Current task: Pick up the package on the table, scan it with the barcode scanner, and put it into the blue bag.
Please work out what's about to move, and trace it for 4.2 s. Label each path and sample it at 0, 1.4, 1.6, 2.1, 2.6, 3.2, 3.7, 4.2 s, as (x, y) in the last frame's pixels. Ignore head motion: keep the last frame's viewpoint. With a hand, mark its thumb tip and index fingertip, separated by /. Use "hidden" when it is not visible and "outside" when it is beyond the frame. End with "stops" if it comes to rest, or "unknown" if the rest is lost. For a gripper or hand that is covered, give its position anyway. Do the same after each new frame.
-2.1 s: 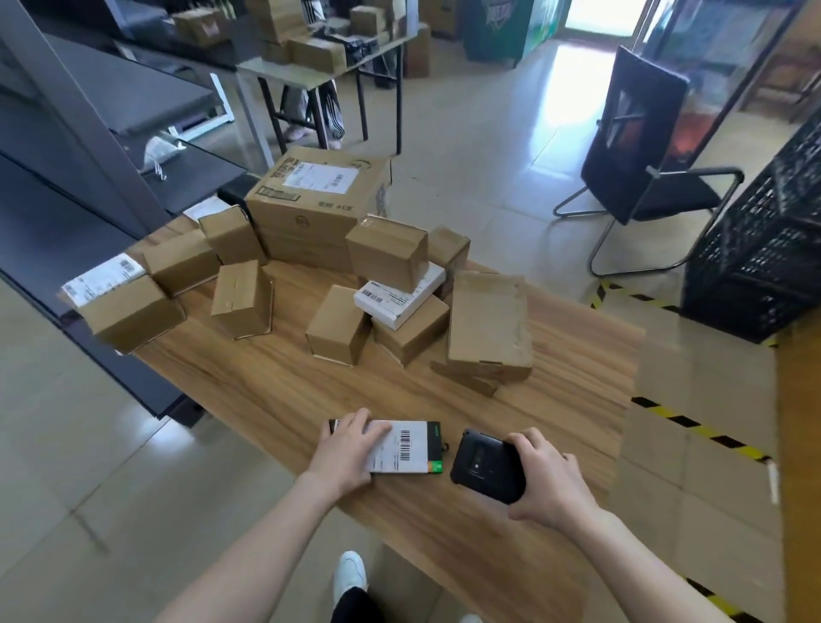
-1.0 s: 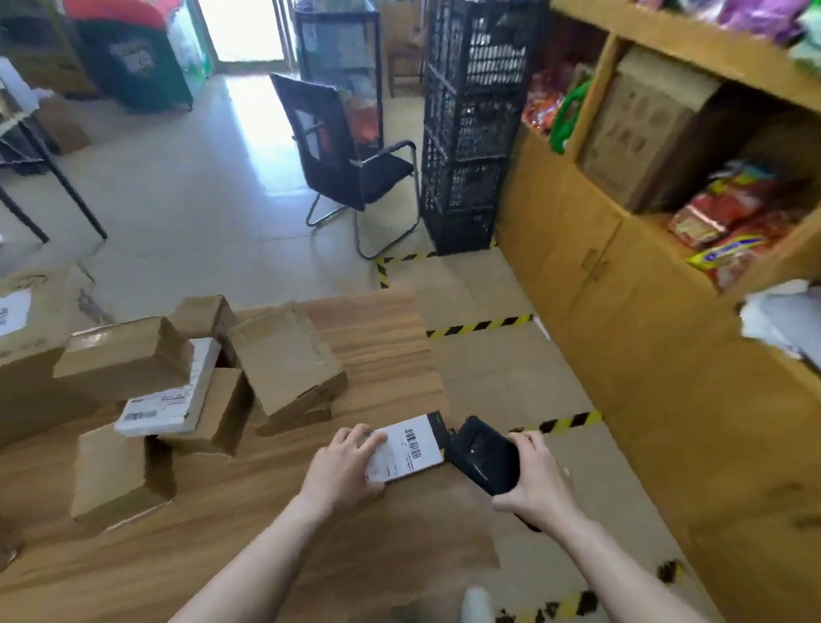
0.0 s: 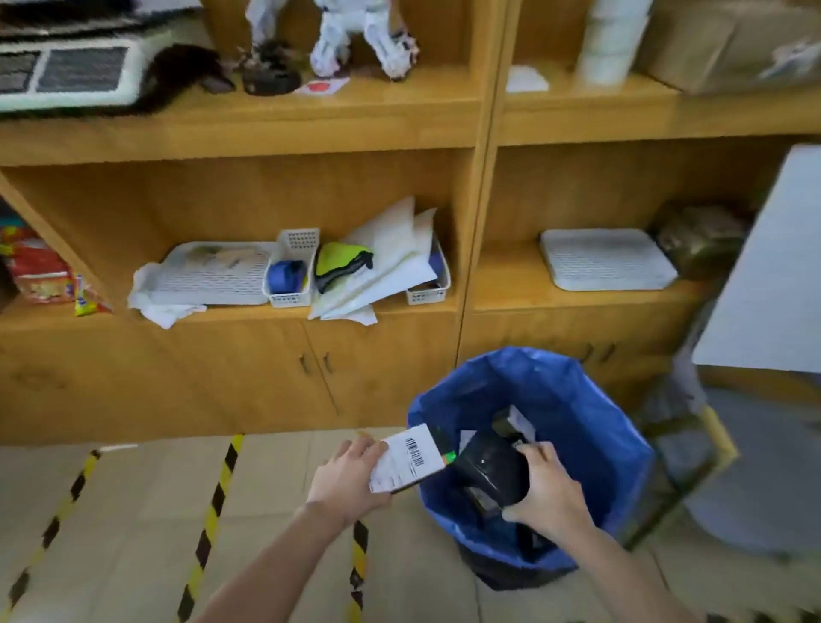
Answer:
black handheld barcode scanner: (493, 468) (549, 464) (547, 467) (589, 460) (714, 565) outside hidden hidden
flat black and green labeled package: (409, 459) (513, 490) (548, 506) (548, 506) (548, 506) hidden hidden hidden
left hand: (394, 489)/(390, 440) (516, 450)/(520, 422) (507, 448)/(513, 427) (539, 425)/(546, 419) (640, 477)/(656, 471) outside unknown
right hand: (500, 511)/(515, 450) (532, 471)/(561, 476) (531, 474)/(562, 480) (568, 472)/(611, 475) (683, 590)/(748, 593) outside unknown

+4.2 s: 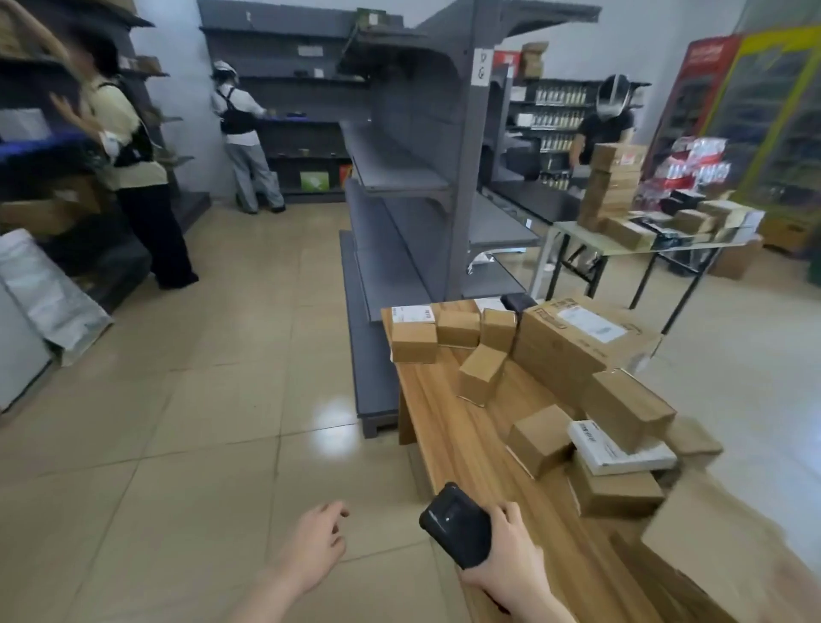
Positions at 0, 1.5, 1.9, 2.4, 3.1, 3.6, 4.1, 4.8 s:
black handheld barcode scanner: (457, 525) (508, 379) (509, 382) (509, 377) (505, 378) (511, 397) (577, 456) outside
small labeled cardboard box: (482, 374) (482, 374) (473, 369) (474, 369) (477, 377) (478, 381) (522, 392) outside
left hand: (343, 531)/(354, 508) (463, 368)/(463, 356) (484, 383)/(485, 358) (466, 354)/(471, 344) (456, 379)/(470, 349) (455, 380)/(477, 353) (496, 415)/(512, 374) outside
right hand: (457, 570)/(479, 513) (488, 382)/(529, 384) (490, 383)/(532, 390) (492, 382)/(529, 384) (498, 392)/(526, 369) (506, 412)/(534, 384) (557, 487)/(612, 464) outside

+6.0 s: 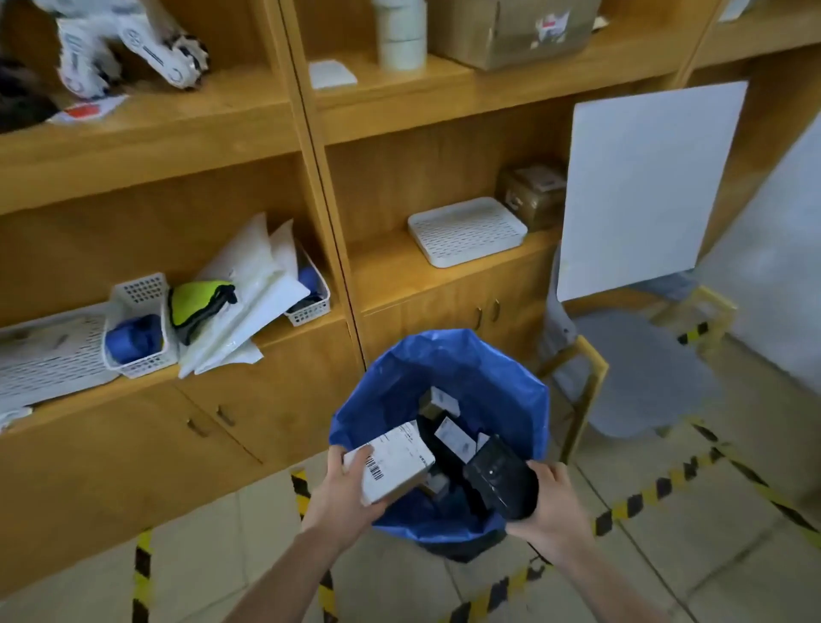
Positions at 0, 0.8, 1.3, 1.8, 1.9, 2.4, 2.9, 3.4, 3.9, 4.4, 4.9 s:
black handheld barcode scanner: (500, 478) (465, 427) (465, 456) (476, 441) (487, 439) (656, 613) hidden hidden hidden hidden hidden
small labeled cardboard box: (390, 465) (421, 428) (434, 453) (438, 451) (438, 451) hidden hidden hidden hidden hidden hidden
left hand: (390, 494)/(368, 445) (408, 447)/(413, 415) (414, 473)/(433, 432) (434, 442)/(452, 424) (446, 438)/(464, 423) (577, 527)/(612, 518) outside unknown
right hand: (504, 526)/(517, 468) (451, 444)/(480, 430) (451, 470)/(479, 462) (459, 456)/(493, 450) (471, 456)/(507, 451) outside unknown

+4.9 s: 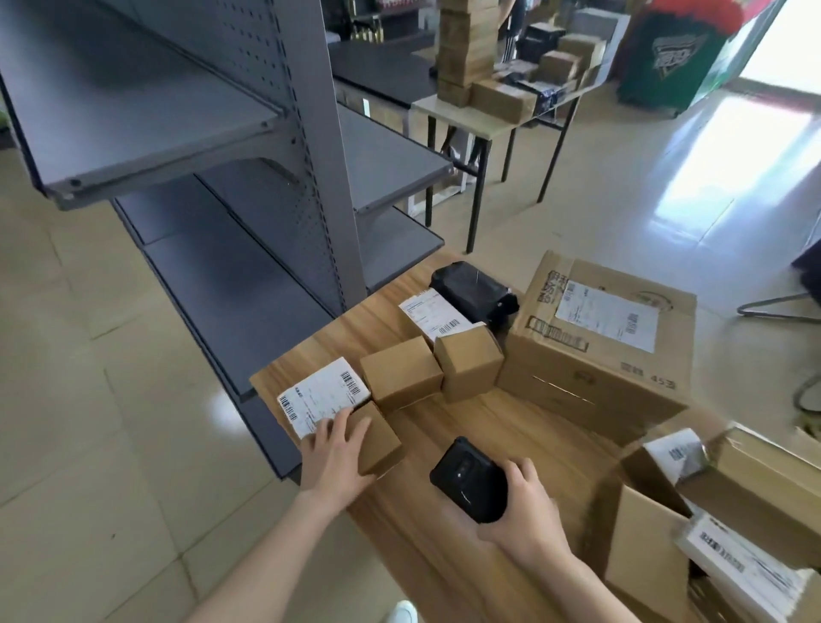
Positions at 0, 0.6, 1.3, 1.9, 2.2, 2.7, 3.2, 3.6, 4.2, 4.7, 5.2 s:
black handheld barcode scanner: (470, 480) (523, 511) (517, 517) (526, 507) (548, 518) (681, 547) outside outside hidden hidden hidden
taped cardboard box with white label: (364, 441) (432, 477) (417, 446) (448, 469) (464, 470) (556, 434) outside outside hidden hidden hidden
left hand: (382, 471)/(366, 415) (437, 456)/(430, 418) (415, 454)/(397, 412) (420, 507)/(423, 421) (435, 498)/(446, 419) (546, 489)/(539, 415) outside outside unknown
right hand: (471, 526)/(491, 464) (503, 557)/(546, 493) (510, 573)/(547, 498) (536, 534)/(544, 462) (566, 557)/(567, 470) (659, 604)/(735, 542) outside unknown

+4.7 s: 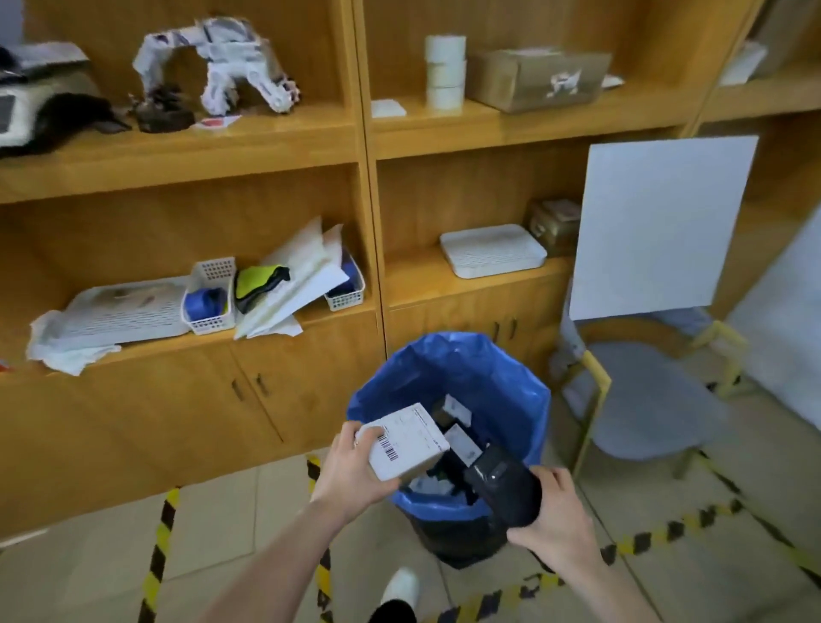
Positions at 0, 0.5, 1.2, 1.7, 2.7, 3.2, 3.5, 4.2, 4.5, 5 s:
black handheld barcode scanner: (503, 484) (473, 406) (477, 418) (470, 402) outside hidden hidden outside outside outside
taped cardboard box with white label: (403, 444) (424, 387) (441, 415) (435, 412) hidden hidden hidden hidden hidden hidden
left hand: (405, 476)/(384, 425) (423, 412)/(412, 385) (437, 437)/(437, 407) (424, 397)/(423, 382) outside unknown
right hand: (502, 528)/(518, 472) (467, 425)/(486, 404) (468, 432)/(491, 420) (462, 423)/(482, 404) outside unknown

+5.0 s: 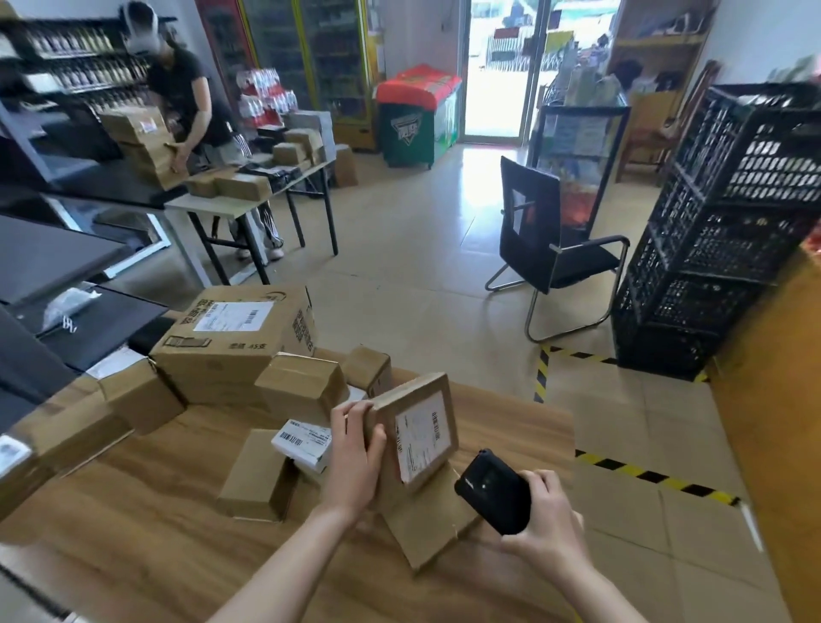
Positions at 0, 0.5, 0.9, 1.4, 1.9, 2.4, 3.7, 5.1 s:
black handheld barcode scanner: (494, 492) (482, 504) (492, 519) (523, 524) (547, 529) (637, 599) hidden hidden
wide flat cardboard box: (410, 438) (422, 483) (427, 484) (425, 480) (429, 482) (526, 489) hidden hidden
left hand: (378, 423)/(372, 403) (369, 479)/(367, 452) (435, 560)/(404, 469) (384, 531)/(423, 448) (384, 519)/(426, 451) (479, 548)/(503, 458) unknown
right hand: (493, 536)/(512, 473) (484, 553)/(504, 486) (497, 569)/(516, 497) (541, 571)/(545, 491) (574, 559)/(566, 486) outside/(667, 591) unknown

